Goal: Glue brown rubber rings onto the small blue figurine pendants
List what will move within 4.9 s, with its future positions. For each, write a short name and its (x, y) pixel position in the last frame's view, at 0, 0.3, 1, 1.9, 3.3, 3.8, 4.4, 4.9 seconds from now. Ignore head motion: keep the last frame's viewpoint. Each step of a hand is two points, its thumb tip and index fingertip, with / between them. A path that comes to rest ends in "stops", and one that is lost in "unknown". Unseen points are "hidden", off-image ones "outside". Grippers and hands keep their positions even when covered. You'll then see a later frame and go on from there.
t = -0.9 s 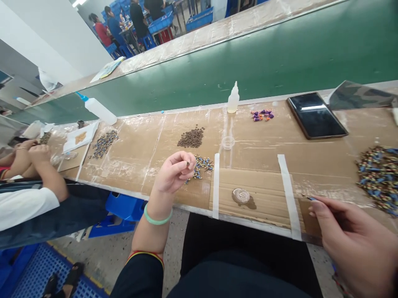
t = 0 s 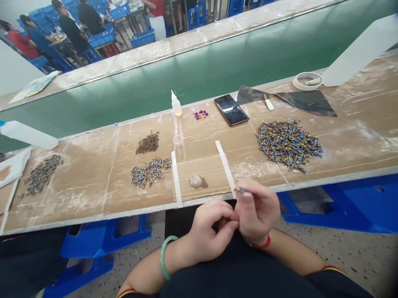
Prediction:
small blue figurine pendant: (240, 190) (225, 177) (241, 173) (235, 168) (228, 172) (224, 178) (207, 180) (198, 180)
brown rubber ring: hidden hidden (235, 213) (246, 212) (228, 216) (224, 218) (170, 197) (174, 194)
left hand: (238, 222)/(235, 227) (239, 221)/(242, 221) (243, 215)/(228, 216) (243, 209)/(243, 214) (232, 222)/(217, 212) (225, 221)/(215, 218) (171, 198)/(170, 202) (180, 194)/(174, 197)
right hand: (240, 192)/(237, 187) (228, 174)/(225, 181) (247, 175)/(239, 173) (242, 166)/(234, 170) (234, 171)/(227, 174) (228, 176)/(222, 177) (208, 180)/(206, 182) (201, 179)/(198, 182)

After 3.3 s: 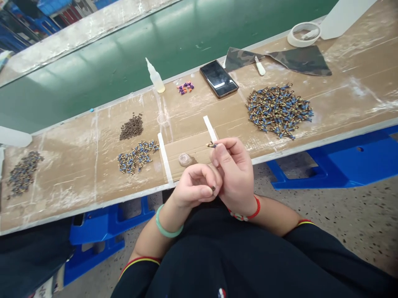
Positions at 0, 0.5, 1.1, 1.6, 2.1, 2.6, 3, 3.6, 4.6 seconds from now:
small blue figurine pendant: (212, 146) (207, 152) (193, 157) (186, 160) (184, 160) (183, 160) (182, 161) (187, 156) (183, 203)
brown rubber ring: (213, 190) (208, 192) (155, 179) (161, 176) (161, 178) (160, 177) (160, 177) (160, 174) (176, 203)
left hand: (215, 194)/(204, 188) (208, 194)/(201, 193) (155, 180)/(157, 184) (166, 175)/(161, 179) (164, 177)/(160, 180) (164, 176)/(160, 179) (163, 176)/(160, 180) (164, 173)/(160, 177) (180, 212)/(176, 210)
right hand: (217, 143)/(212, 149) (211, 149)/(205, 152) (194, 157)/(192, 160) (188, 158)/(186, 161) (186, 162)/(182, 163) (187, 161)/(180, 163) (185, 161)/(181, 162) (190, 157)/(183, 159) (193, 206)/(174, 195)

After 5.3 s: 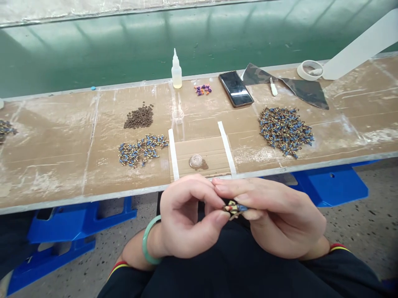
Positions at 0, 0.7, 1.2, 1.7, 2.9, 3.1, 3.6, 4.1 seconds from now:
small blue figurine pendant: (236, 209) (242, 218) (239, 226) (237, 225) (222, 187) (226, 185) (231, 192) (235, 195)
brown rubber ring: (225, 208) (229, 215) (228, 220) (224, 217) (211, 183) (215, 179) (219, 187) (222, 189)
left hand: (243, 218)/(221, 216) (242, 225)/(226, 220) (237, 228)/(224, 223) (231, 228)/(224, 220) (213, 187)/(212, 182) (216, 191)/(214, 178) (221, 196)/(223, 183) (223, 198)/(223, 185)
right hand: (243, 213)/(231, 207) (234, 222)/(236, 241) (231, 228)/(240, 249) (224, 222)/(244, 241) (217, 193)/(223, 215) (229, 193)/(228, 215) (234, 200)/(231, 223) (242, 202)/(241, 224)

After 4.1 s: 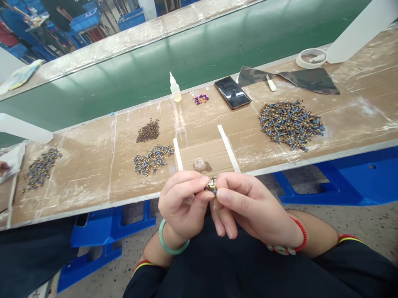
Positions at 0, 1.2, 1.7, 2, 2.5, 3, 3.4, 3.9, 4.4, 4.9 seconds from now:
small blue figurine pendant: (212, 186) (275, 145) (269, 145) stops
small blue figurine pendant: hidden hidden hidden hidden (146, 175) (205, 188) (209, 184) (207, 182) (224, 168) (238, 155)
left hand: (211, 192)/(210, 181) (145, 170)/(140, 167) (142, 181)/(143, 177) (146, 180)/(149, 181) (144, 182)/(147, 173) (207, 190)/(200, 186) (209, 185)/(199, 181) (209, 181)/(204, 186) (194, 176)/(195, 182) (142, 145)/(143, 144)
right hand: (215, 190)/(227, 212) (269, 147)/(270, 151) (234, 154)/(233, 155) unknown

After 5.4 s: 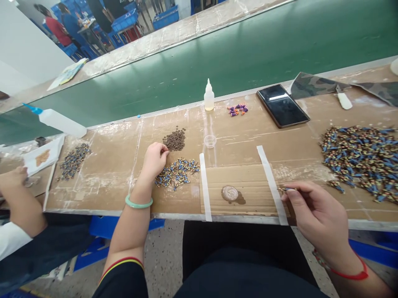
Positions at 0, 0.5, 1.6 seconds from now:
small blue figurine pendant: (284, 190) hidden (284, 205)
left hand: (166, 152)/(165, 153) (254, 230)/(254, 239) (300, 265)/(293, 262)

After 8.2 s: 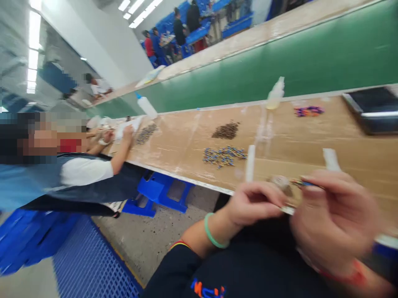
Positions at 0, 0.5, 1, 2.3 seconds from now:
small blue figurine pendant: (302, 183) (293, 181) (303, 187) (284, 182)
brown rubber ring: hidden (253, 192) (253, 195) (250, 182)
left hand: (291, 224)/(269, 212) (259, 193)/(243, 193) (256, 196)/(244, 197) (252, 181)/(246, 186)
right hand: (302, 186)/(301, 185) (294, 183)/(291, 182) (302, 185)/(297, 186) (298, 183)/(281, 180)

